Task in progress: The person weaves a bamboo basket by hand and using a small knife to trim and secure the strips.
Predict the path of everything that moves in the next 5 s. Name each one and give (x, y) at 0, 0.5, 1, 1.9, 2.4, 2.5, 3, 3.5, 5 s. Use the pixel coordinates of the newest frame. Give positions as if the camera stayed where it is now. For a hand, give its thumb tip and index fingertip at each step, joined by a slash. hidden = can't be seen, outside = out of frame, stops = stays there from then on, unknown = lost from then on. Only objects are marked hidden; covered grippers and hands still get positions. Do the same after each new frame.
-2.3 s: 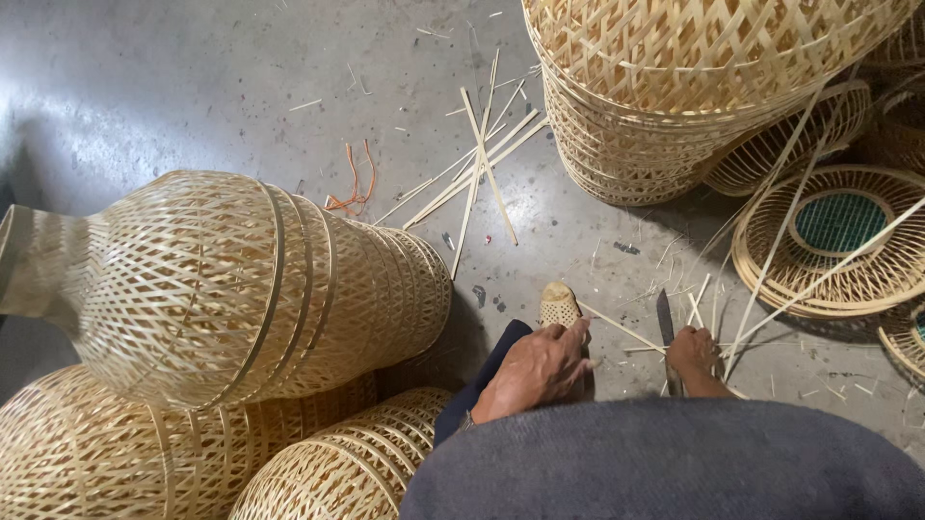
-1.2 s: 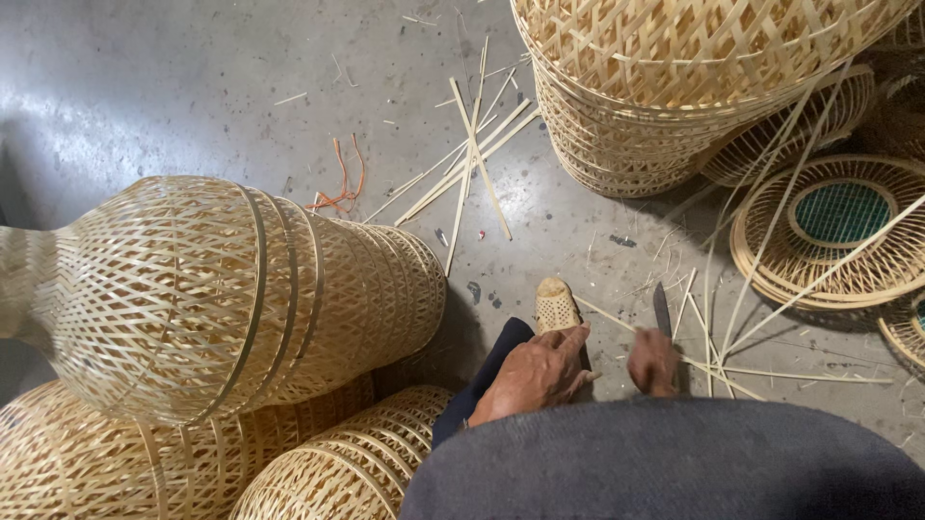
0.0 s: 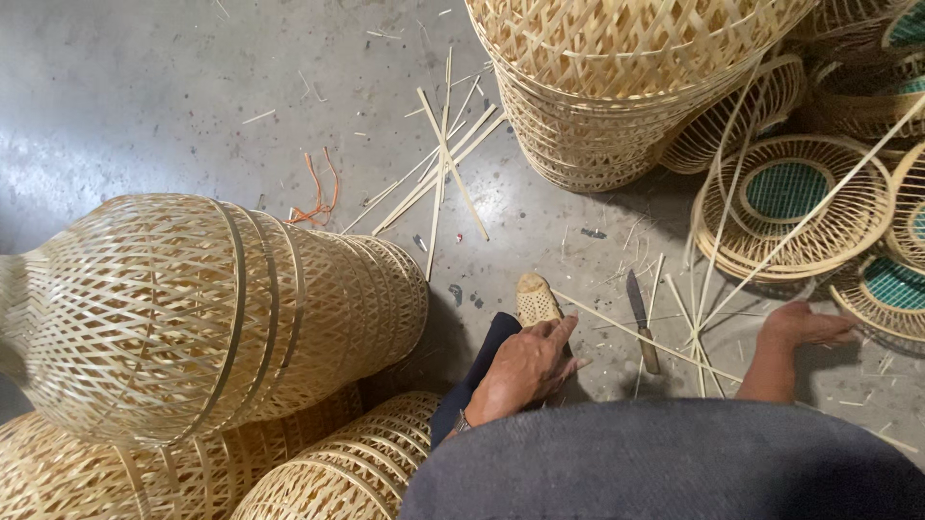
small knife with wooden handle: (642, 321) (631, 302) (631, 293) (719, 281) (781, 474) (776, 489) (727, 509) outside hidden
open-weave vase-shaped bamboo basket: (629, 32) (629, 32) (629, 32) hidden hidden hidden hidden hidden (658, 52)
long thin bamboo strip: (694, 289) (666, 254) (660, 253) (688, 312) outside outside outside (676, 486) (645, 419)
left hand: (579, 363)/(570, 314) (576, 365)/(570, 315) (582, 367)/(579, 316) (602, 324)/(593, 283) (689, 426)/(705, 396) (699, 432)/(708, 406) (682, 412)/(686, 383) (654, 354)/(658, 328) (555, 364)/(543, 337)
right hand: (872, 305)/(866, 304) (628, 316)/(642, 295) (617, 316)/(644, 295) (700, 277)/(703, 277) (739, 419)/(731, 403) (738, 423)/(735, 410) (699, 487)/(684, 428) outside/(895, 503) outside/(729, 18)

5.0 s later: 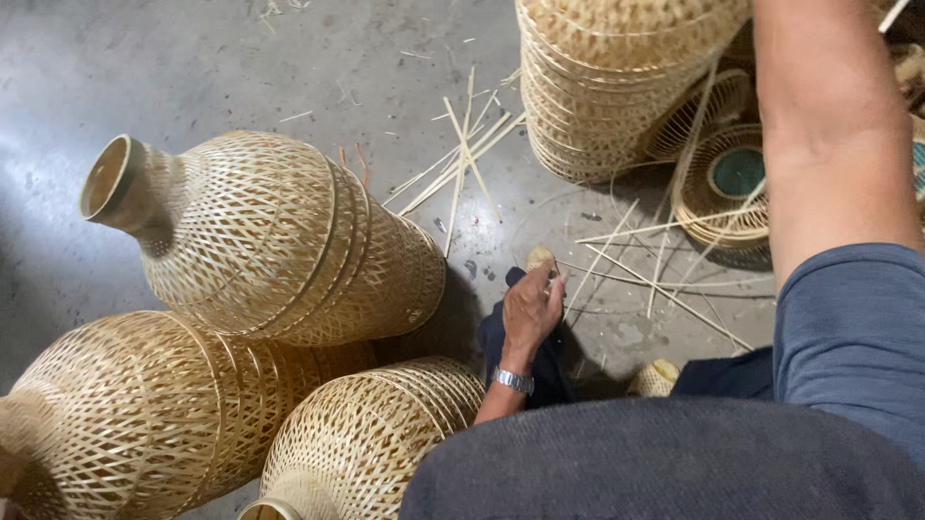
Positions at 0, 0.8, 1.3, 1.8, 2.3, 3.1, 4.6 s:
small knife with wooden handle: hidden hidden hidden outside outside outside (921, 449)
open-weave vase-shaped bamboo basket: (633, 22) (680, 70) (713, 103) (730, 197) (718, 227) (700, 268) (674, 273)
long thin bamboo strip: (636, 282) (646, 290) (700, 325) hidden hidden hidden hidden
left hand: (562, 279)/(551, 258) (570, 278)/(557, 259) (517, 255)/(538, 226) (562, 310)/(559, 272) (590, 325)/(566, 285) (569, 339)/(597, 312) (555, 387)/(561, 362)

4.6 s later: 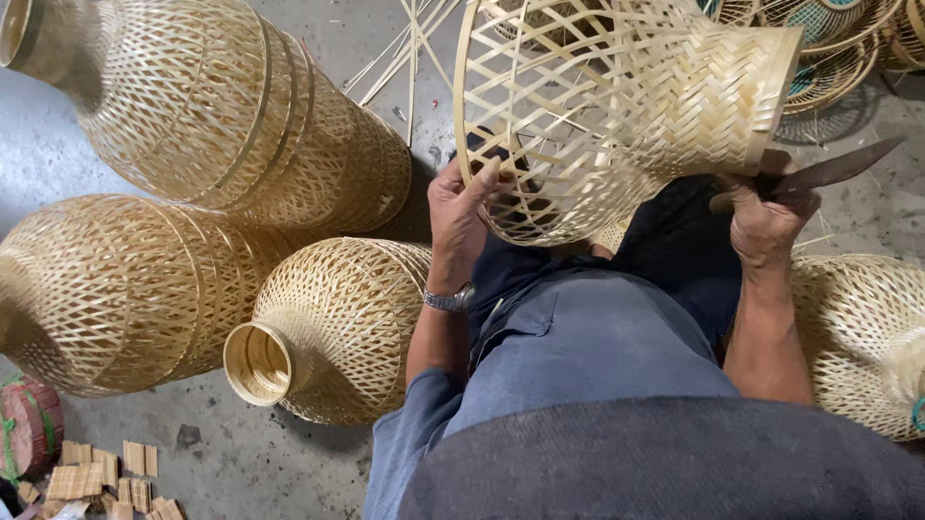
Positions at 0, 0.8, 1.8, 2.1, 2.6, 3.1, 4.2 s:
small knife with wooden handle: (809, 176) (822, 208) (582, 159) (598, 93) (587, 139) (802, 54) (755, 93)
open-weave vase-shaped bamboo basket: (614, 104) (579, 120) (568, 113) (563, 107) (559, 92) (557, 73) (598, 85)
left hand: (491, 168)/(498, 153) (468, 180)/(466, 158) (469, 184)/(469, 153) (470, 179)/(465, 141) (470, 178)/(461, 140) (459, 173)/(449, 138) (450, 133)/(449, 115)
right hand: (722, 168)/(734, 160) (744, 189)/(751, 175) (578, 179)/(575, 121) (594, 159)/(606, 107) (616, 202)/(614, 150) (770, 78)/(770, 77) (706, 135)/(732, 137)

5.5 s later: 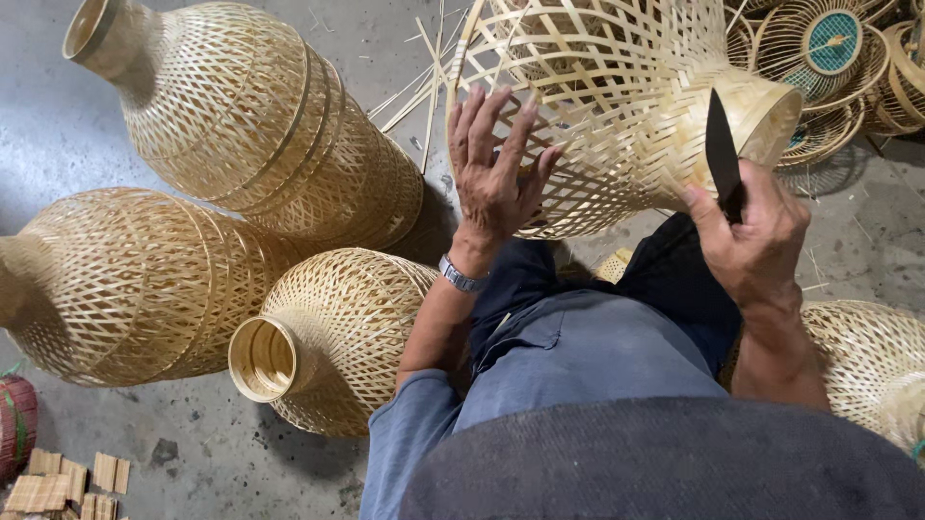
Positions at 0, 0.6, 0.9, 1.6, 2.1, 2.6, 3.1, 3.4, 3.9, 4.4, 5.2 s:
small knife with wooden handle: (724, 166) (720, 175) (758, 170) (791, 179) (797, 181) (669, 175) (607, 159) (597, 163) (612, 149) (665, 189) (689, 218)
open-weave vase-shaped bamboo basket: (622, 113) (612, 112) (616, 114) (632, 109) (641, 105) (617, 79) (612, 81) (606, 80) (593, 65) (550, 77) (556, 82)
left hand: (556, 150)/(533, 107) (548, 160)/(521, 130) (456, 147)/(421, 120) (485, 152)/(480, 105) (498, 165)/(506, 142) (523, 166)/(527, 143) (532, 177)/(533, 154) (535, 176)/(538, 152) (541, 177)/(538, 150) (559, 198)/(550, 175) (562, 207)/(550, 192)
right hand: (689, 186)/(713, 184) (685, 200)/(705, 190) (712, 202)/(737, 196) (732, 196)/(764, 197) (744, 198)/(778, 179) (647, 169)/(644, 143) (580, 171)/(583, 132) (585, 167)/(583, 145) (587, 165)/(589, 123) (601, 179)/(604, 148) (610, 188)/(618, 169)

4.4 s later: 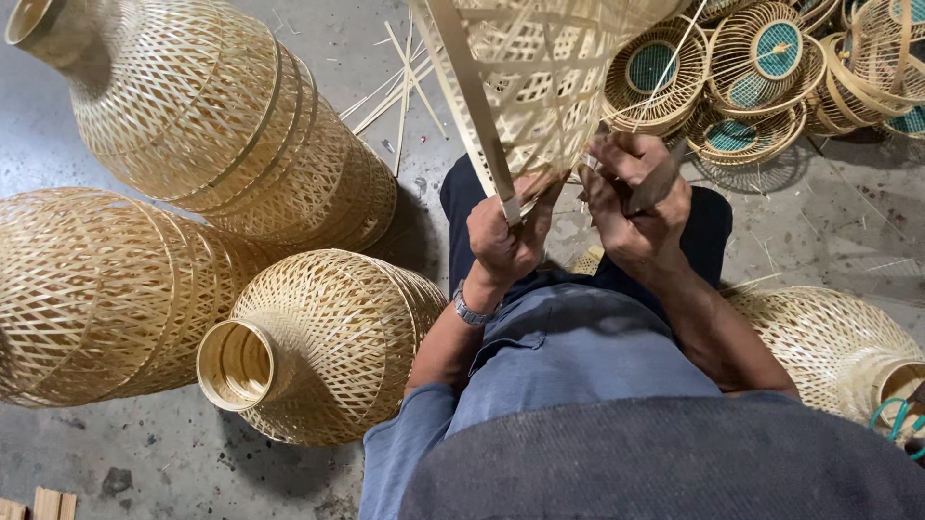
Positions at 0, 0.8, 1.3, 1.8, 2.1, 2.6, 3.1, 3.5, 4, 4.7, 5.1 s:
small knife with wooden handle: (653, 185) (676, 213) (644, 195) (610, 194) (610, 193) (599, 206) (595, 190) (607, 176) (561, 188) (553, 181) (547, 171)
open-weave vase-shaped bamboo basket: (542, 72) (548, 77) (565, 71) (570, 71) (570, 72) (569, 70) (527, 61) (520, 60) (547, 69) (552, 73) (559, 79)
left hand: (549, 194)/(541, 171) (552, 203)/(541, 187) (540, 196)/(529, 172) (538, 195)/(527, 170) (534, 195)/(525, 169) (531, 200)/(521, 169) (528, 180)/(513, 157) (515, 174)/(505, 152) (495, 161)/(493, 137) (510, 171)/(502, 146) (515, 167)/(510, 146)
right hand: (591, 175)/(595, 144) (600, 184)/(609, 164) (579, 185)/(597, 155) (576, 183)/(600, 163) (574, 183)/(597, 164) (568, 188)/(595, 174) (551, 184)/(566, 165) (564, 194)/(575, 137) (567, 221)/(582, 151) (540, 209)/(547, 127) (550, 198)/(538, 142)

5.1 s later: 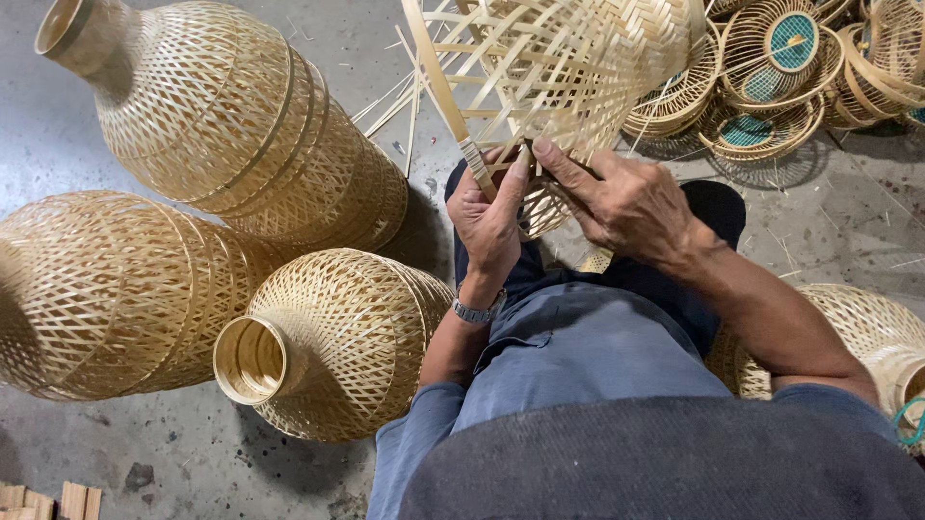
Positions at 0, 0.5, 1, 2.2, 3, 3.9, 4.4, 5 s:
small knife with wooden handle: (549, 170) (748, 129) (778, 120) (773, 108) (748, 131) (754, 128) (763, 133) (787, 139)
open-weave vase-shaped bamboo basket: (561, 79) (560, 86) (601, 108) (625, 70) (623, 63) (624, 82) (617, 97) (636, 90)
left hand: (518, 167)/(513, 146) (504, 164)/(502, 140) (466, 147)/(477, 132) (489, 132)/(482, 114) (499, 128)/(488, 118) (514, 114)/(493, 105) (493, 100)/(494, 88) (504, 111)/(508, 102)
right hand: (553, 197)/(540, 142) (737, 91)/(790, 31) (761, 81)/(757, 135) (719, 102)/(733, 122) (707, 129)/(715, 138) (709, 126)/(712, 130) (713, 127)/(712, 133) (736, 126)/(740, 121)

